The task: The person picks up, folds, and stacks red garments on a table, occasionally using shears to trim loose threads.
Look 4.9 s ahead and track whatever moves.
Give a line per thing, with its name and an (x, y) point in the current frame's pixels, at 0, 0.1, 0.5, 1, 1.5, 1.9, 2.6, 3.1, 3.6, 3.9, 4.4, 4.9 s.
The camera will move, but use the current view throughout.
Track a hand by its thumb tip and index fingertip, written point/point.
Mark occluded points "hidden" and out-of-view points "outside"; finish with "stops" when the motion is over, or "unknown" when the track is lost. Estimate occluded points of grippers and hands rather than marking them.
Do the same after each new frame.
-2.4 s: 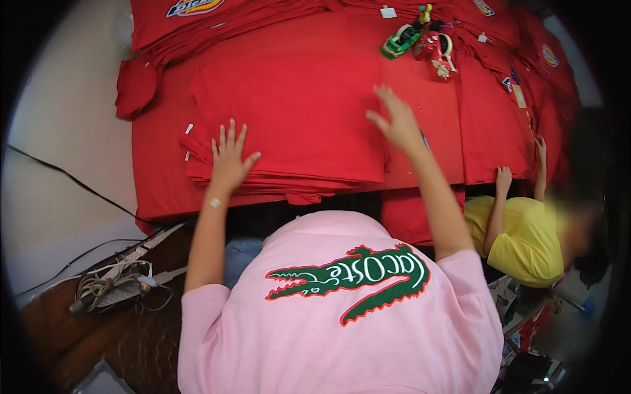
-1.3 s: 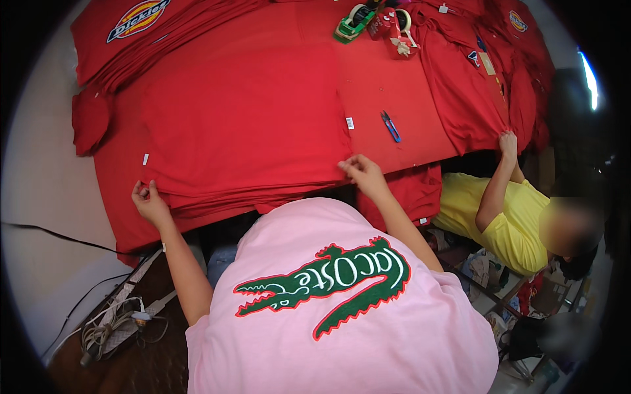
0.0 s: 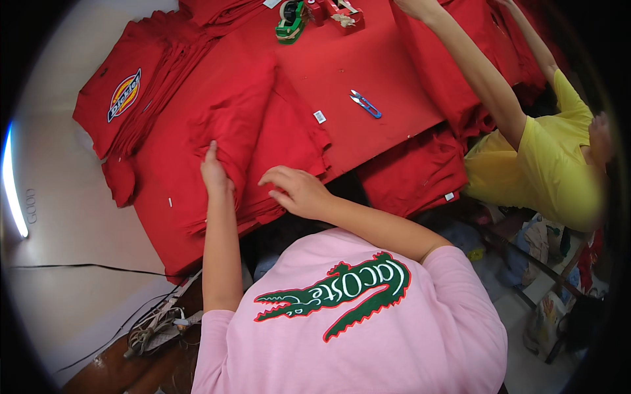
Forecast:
stack of red T-shirts: (251, 138) (241, 138) (244, 146) (236, 142) (227, 158) (220, 138) (194, 138) (159, 153) (187, 176) (199, 202) stops
red T-shirt: hidden hidden hidden hidden hidden (280, 157) (230, 165) (238, 244) (273, 337) (300, 364) (216, 326) (174, 269)
left hand: (216, 142)/(217, 140) (200, 144)/(202, 140) (298, 174)/(289, 148) (201, 146)/(192, 141) (271, 146)/(248, 138) (176, 126)/(171, 121) (140, 115)/(144, 110) (93, 120)/(95, 114) (172, 151)/(157, 150) (288, 208)/(282, 179) (252, 329)/(174, 276) (51, 243)/(65, 225)
right hand: (278, 185)/(271, 174) (300, 164)/(299, 151) (314, 166)/(321, 162) (298, 156)/(301, 146) (262, 129)/(270, 127) (305, 114)/(317, 98) (233, 257)/(252, 232) (327, 264)/(318, 215) (295, 232)/(292, 188) (306, 252)/(302, 217) (201, 332)/(206, 314) (137, 313)/(72, 277)

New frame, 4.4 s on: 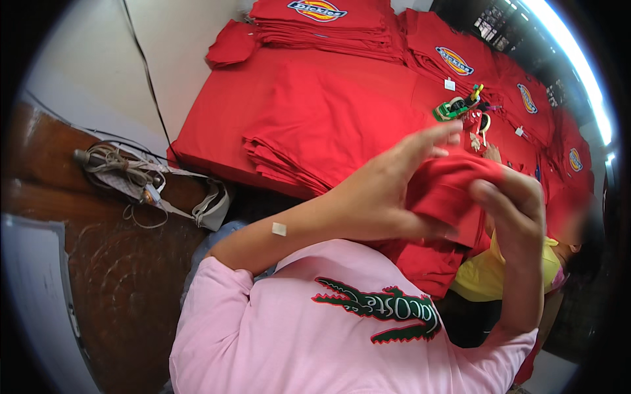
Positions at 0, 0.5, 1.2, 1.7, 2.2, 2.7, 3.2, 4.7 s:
stack of red T-shirts: (325, 123) (325, 123) (325, 123) (325, 123) (325, 123) (325, 123) (325, 123) (344, 121)
red T-shirt: (449, 197) (362, 134) (319, 27) (261, 74) outside (340, 123) (342, 132) (347, 119)
left hand: (440, 227)/(459, 147) outside/(398, 8) unknown
right hand: (479, 186)/(464, 183) (377, 107)/(448, 42) (325, 112)/(339, 81) (414, 67)/(404, 56) (538, 72)/(543, 61) (407, 204)/(392, 186) (421, 156)/(418, 158) (421, 126)/(422, 134)

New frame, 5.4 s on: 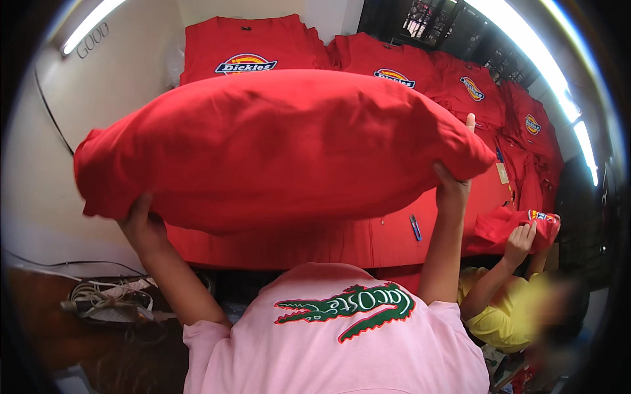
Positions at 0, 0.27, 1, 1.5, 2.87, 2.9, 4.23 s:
stack of red T-shirts: (286, 153) (279, 272) (307, 211) stops
green tape dispenser: (405, 138) (405, 138) (405, 138) (405, 138) (386, 135) (383, 134) (380, 124)
yellow-handled scissors: (424, 115) (424, 115) (424, 115) (424, 115) (394, 109) (390, 108) (372, 201)
left hand: (145, 189)/(121, 165) (100, 265)/(91, 220) (247, 205)/(239, 193) (207, 244)/(203, 239) (219, 251)/(219, 250) (219, 251)/(219, 249) (298, 243)/(297, 238)
right hand: (433, 164)/(460, 127) (510, 192)/(505, 159) (380, 192)/(388, 179) (375, 249)/(381, 234) (381, 146)/(390, 141) (379, 145)/(389, 139) (389, 229)/(388, 222)

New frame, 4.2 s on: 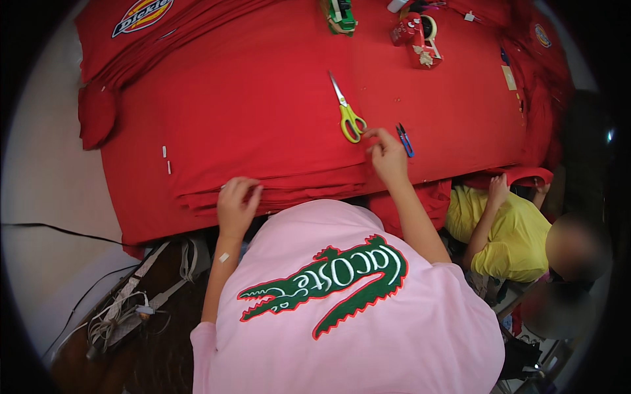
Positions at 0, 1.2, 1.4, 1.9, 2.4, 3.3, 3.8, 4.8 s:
red T-shirt: (264, 118) (280, 90) (272, 106) (266, 102) (270, 108) (271, 104) (266, 100) (256, 104)
yellow-handled scissors: (346, 110) (377, 139) (379, 142) (326, 135) (332, 141) (316, 138) (318, 143) (325, 117)
left hand: (259, 187)/(255, 182) (219, 118)/(220, 113) (241, 134)/(241, 128) (248, 118)/(241, 111) (286, 136)/(271, 106) (283, 130)/(263, 102) (284, 134)/(262, 105) (301, 143)/(263, 107)
right hand: (374, 144)/(370, 135) (381, 155)/(390, 151) (383, 156)/(386, 153) (339, 156)/(335, 149) (342, 163)/(343, 156) (337, 160)/(342, 142) (337, 165)/(336, 155) (326, 144)/(329, 140)

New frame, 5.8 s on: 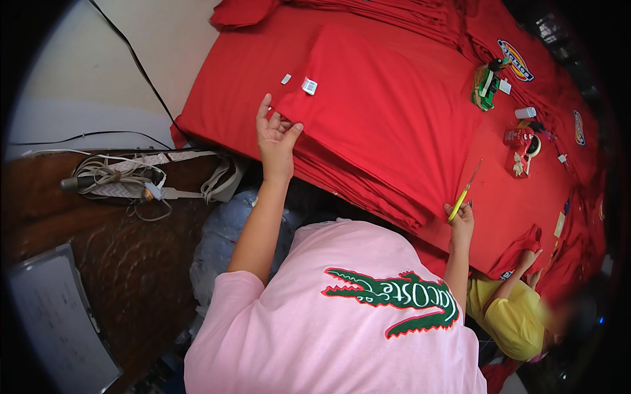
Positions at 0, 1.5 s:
red T-shirt: (385, 123) (397, 104)
yellow-handled scissors: (463, 194) (371, 126)
left hand: (301, 125)/(271, 96) (353, 120)/(324, 75)
right hand: (447, 205)/(454, 204) (378, 153)/(393, 141)

